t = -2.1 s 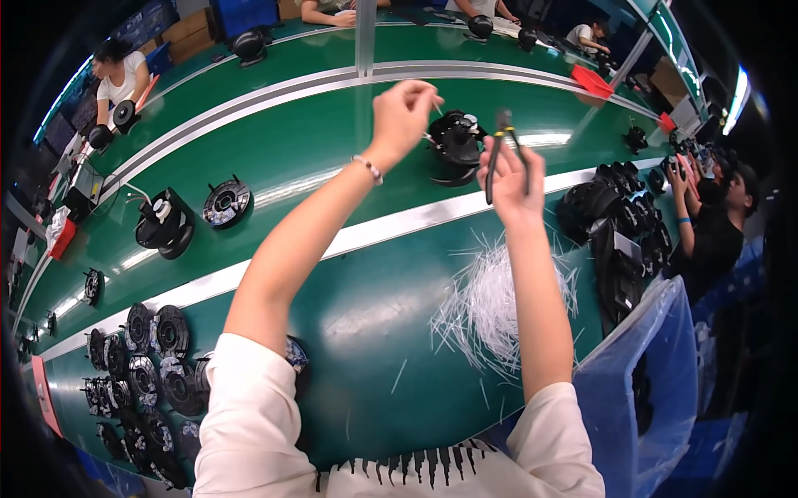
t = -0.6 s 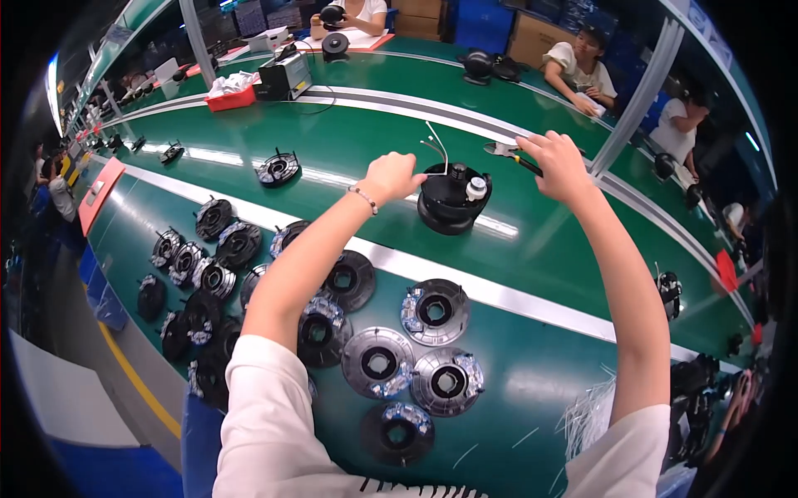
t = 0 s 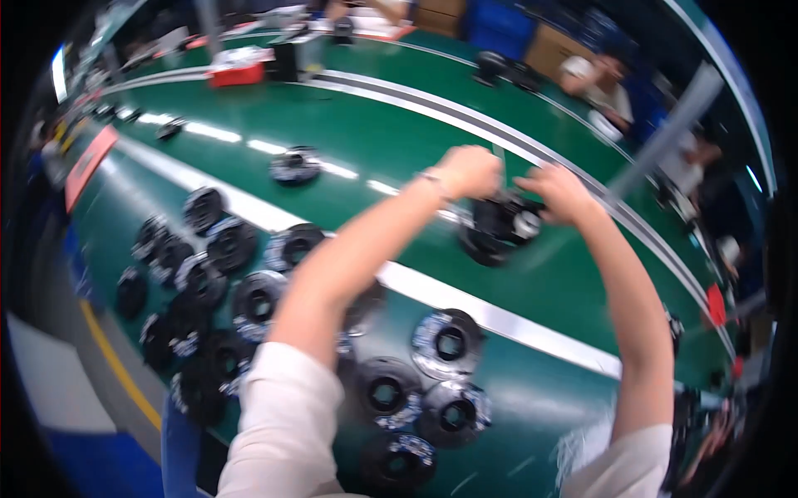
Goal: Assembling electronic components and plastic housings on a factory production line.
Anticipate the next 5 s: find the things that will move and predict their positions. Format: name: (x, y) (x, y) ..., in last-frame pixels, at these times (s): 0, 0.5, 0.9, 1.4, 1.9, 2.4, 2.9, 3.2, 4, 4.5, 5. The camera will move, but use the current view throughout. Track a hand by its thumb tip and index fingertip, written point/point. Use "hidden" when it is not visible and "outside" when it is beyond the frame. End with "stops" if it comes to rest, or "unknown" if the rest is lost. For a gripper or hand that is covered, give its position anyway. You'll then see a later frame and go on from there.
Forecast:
cutting pliers with black and yellow handles: (529, 187) (642, 196) (609, 446) (551, 461) (546, 433) (574, 421) (560, 422) (542, 414) (501, 425) stops
black disc with blue circuit board: (295, 166) (295, 166) (295, 166) (362, 179) (302, 157) (135, 219) (147, 232) (135, 234) hidden hidden hidden
left hand: (491, 179)/(485, 178) (578, 308)/(570, 303) (383, 213)/(391, 195) (359, 195)/(356, 176) (305, 164)/(307, 159) (138, 227)/(138, 221) (139, 235)/(140, 234) (125, 228)/(126, 220) (616, 431)/(642, 437) outside outside
right hand: (548, 215)/(524, 185) (641, 212)/(644, 181) (595, 440)/(612, 414) (535, 465)/(557, 446) (530, 441)/(551, 421) (554, 427)/(576, 406) (546, 421)/(570, 401) (528, 423)/(554, 400) outside outside outside

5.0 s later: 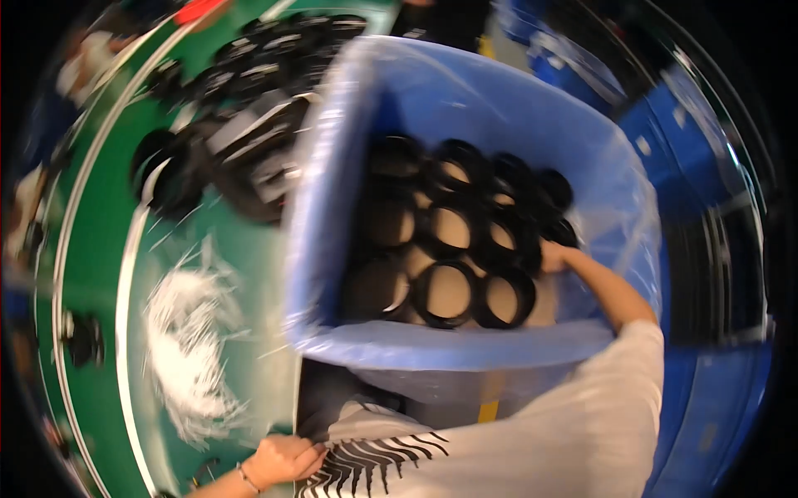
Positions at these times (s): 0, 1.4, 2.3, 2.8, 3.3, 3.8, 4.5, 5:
stack of black plastic rings: (555, 243) (233, 156) (191, 225) stops
stack of black plastic rings: hidden hidden hidden hidden (554, 193) (540, 196) (469, 273) (264, 263)
pile of white cable tie offcuts: (191, 345) (191, 345) (176, 350) (174, 336) (186, 349) stops
left hand: (321, 453)/(316, 451) (331, 428)/(330, 401) (243, 345)/(213, 314) (231, 332)/(211, 302) (329, 398)/(340, 379) (332, 385)/(333, 372) (330, 375)/(327, 367) (341, 374)/(342, 351)
right hand: (537, 271)/(534, 254) (253, 153)/(254, 150) (351, 480)/(359, 389) (576, 256)/(576, 232) (541, 222)/(533, 201) (545, 222)/(543, 205) (560, 456)/(603, 301) (303, 262)/(289, 259)

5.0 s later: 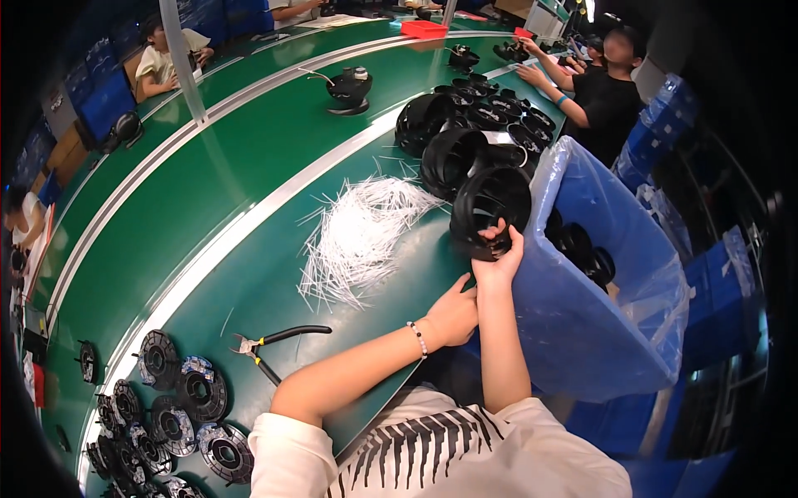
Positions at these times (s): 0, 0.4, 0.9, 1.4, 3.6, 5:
stack of black plastic rings: hidden hidden hidden hidden (368, 55) (373, 143)
left hand: (472, 326)/(483, 308) (468, 327)/(467, 317) (467, 325)/(482, 306) (454, 336)/(466, 319) (483, 317)/(483, 306) (483, 322)/(497, 310)
right hand: (512, 226)/(503, 220) (510, 209)/(498, 204) (510, 207)/(524, 208) (612, 301)/(611, 267) (394, 50)/(393, 54) (385, 137)/(393, 134)

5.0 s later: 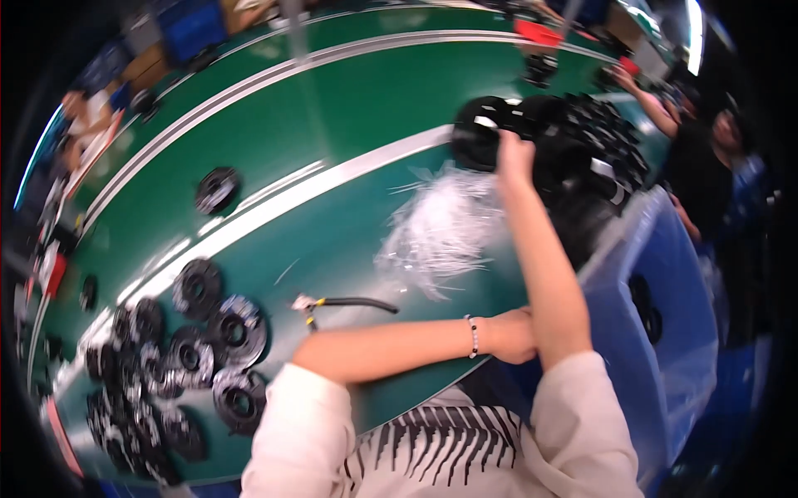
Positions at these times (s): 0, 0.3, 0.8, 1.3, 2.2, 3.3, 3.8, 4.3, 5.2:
black disc with blue circuit board: (217, 190) (241, 178) hidden hidden hidden (260, 255) stops
stack of black plastic rings: (486, 132) (504, 136) stops
stack of black plastic rings: hidden hidden hidden (632, 354) (642, 377) (511, 180) (534, 206) stops
left hand: (539, 350)/(556, 343) (298, 170)/(300, 144) unknown
right hand: (501, 130)/(508, 130) (576, 295)/(652, 244) (680, 310)/(696, 289) (655, 358)/(661, 351) (632, 389)/(642, 372) (536, 197)/(528, 196) (578, 350)/(632, 283) (629, 296)/(628, 291) (500, 257)/(474, 255)

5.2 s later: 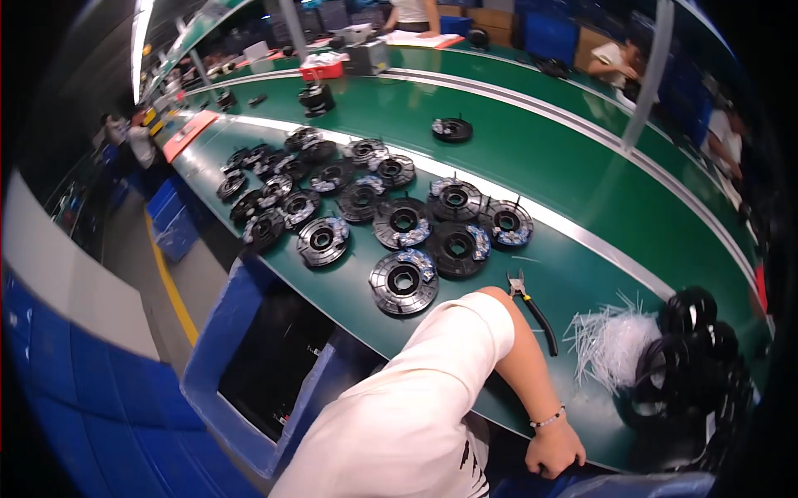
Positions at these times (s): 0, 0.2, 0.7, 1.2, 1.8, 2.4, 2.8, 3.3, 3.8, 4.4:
black disc with blue circuit board: (451, 128) (451, 128) (451, 128) (451, 128) (451, 128) (451, 128) (451, 128) (451, 128) (451, 128) (553, 172)
stack of black plastic rings: hidden hidden (630, 439) (659, 431) (640, 432) stops
left hand: (533, 472)/(540, 468) (520, 480)/(527, 475) (565, 465)/(581, 471) (602, 442)/(603, 434) (439, 393)/(450, 399) (502, 457)/(508, 456) outside outside (501, 472)/(518, 464) (546, 158)/(539, 147)
right hand: (618, 382)/(608, 362) (598, 481)/(605, 456) (618, 461)/(624, 447) (613, 465)/(627, 470) (517, 424)/(552, 404) (515, 410)/(533, 385) (520, 414)/(537, 387) (530, 412)/(565, 372) (525, 398)/(555, 358) (453, 368)/(508, 310)

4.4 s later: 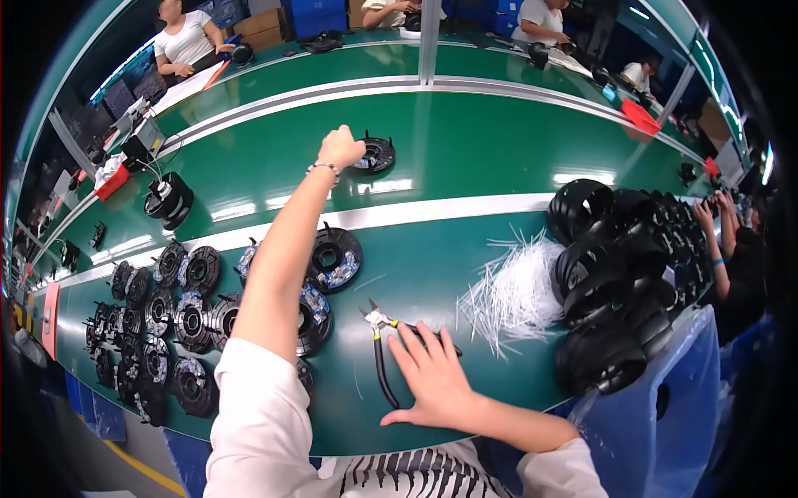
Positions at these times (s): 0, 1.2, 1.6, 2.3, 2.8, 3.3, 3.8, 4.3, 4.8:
cutting pliers with black and yellow handles: (384, 330) (379, 347) (391, 350) (431, 301) (313, 96) (273, 96) (268, 121) (291, 121) (417, 51)
black disc with blue circuit board: (372, 154) (402, 242) (419, 257) stops
left hand: (358, 143)/(346, 134) (399, 227)/(406, 224) (375, 218)/(372, 202) (220, 221)/(220, 205) (211, 181)/(211, 174) (219, 165)/(218, 158) (235, 147)/(234, 149) (248, 142)/(248, 146) (322, 102)/(337, 98)
right hand: (386, 419)/(398, 339) (406, 376)/(389, 337) (411, 379)/(406, 331) (459, 316)/(441, 278) (344, 84)/(297, 62) (295, 99)/(266, 77) (287, 112)/(263, 102) (310, 112)/(293, 107) outside

